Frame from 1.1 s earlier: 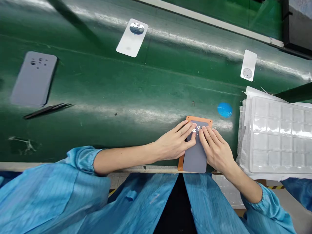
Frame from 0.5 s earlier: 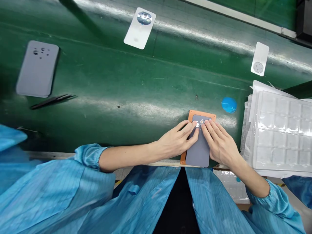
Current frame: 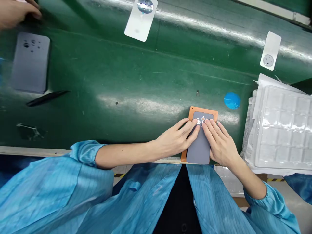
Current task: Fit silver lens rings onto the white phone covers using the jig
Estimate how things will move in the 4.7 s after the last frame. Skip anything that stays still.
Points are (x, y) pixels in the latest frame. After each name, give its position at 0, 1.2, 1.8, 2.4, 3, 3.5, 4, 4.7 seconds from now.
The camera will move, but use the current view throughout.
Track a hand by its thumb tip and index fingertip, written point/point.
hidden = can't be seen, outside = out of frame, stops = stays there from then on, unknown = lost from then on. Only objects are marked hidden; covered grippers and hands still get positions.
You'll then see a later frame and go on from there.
white phone cover with grey inner side: (200, 138) (238, 123) (232, 120) (231, 49) stops
white phone cover with dark blue camera area: (141, 18) (141, 18) (141, 18) (141, 18) hidden hidden (212, 72) hidden
silver lens ring: hidden outside outside outside hidden hidden outside (197, 123)
left hand: (192, 134)/(200, 127) (223, 124)/(226, 128) (219, 122)/(225, 127) (203, 18)/(190, 13) unknown
right hand: (210, 142)/(203, 124) (244, 127)/(242, 117) (235, 118)/(226, 118) (235, 128)/(228, 120) outside unknown

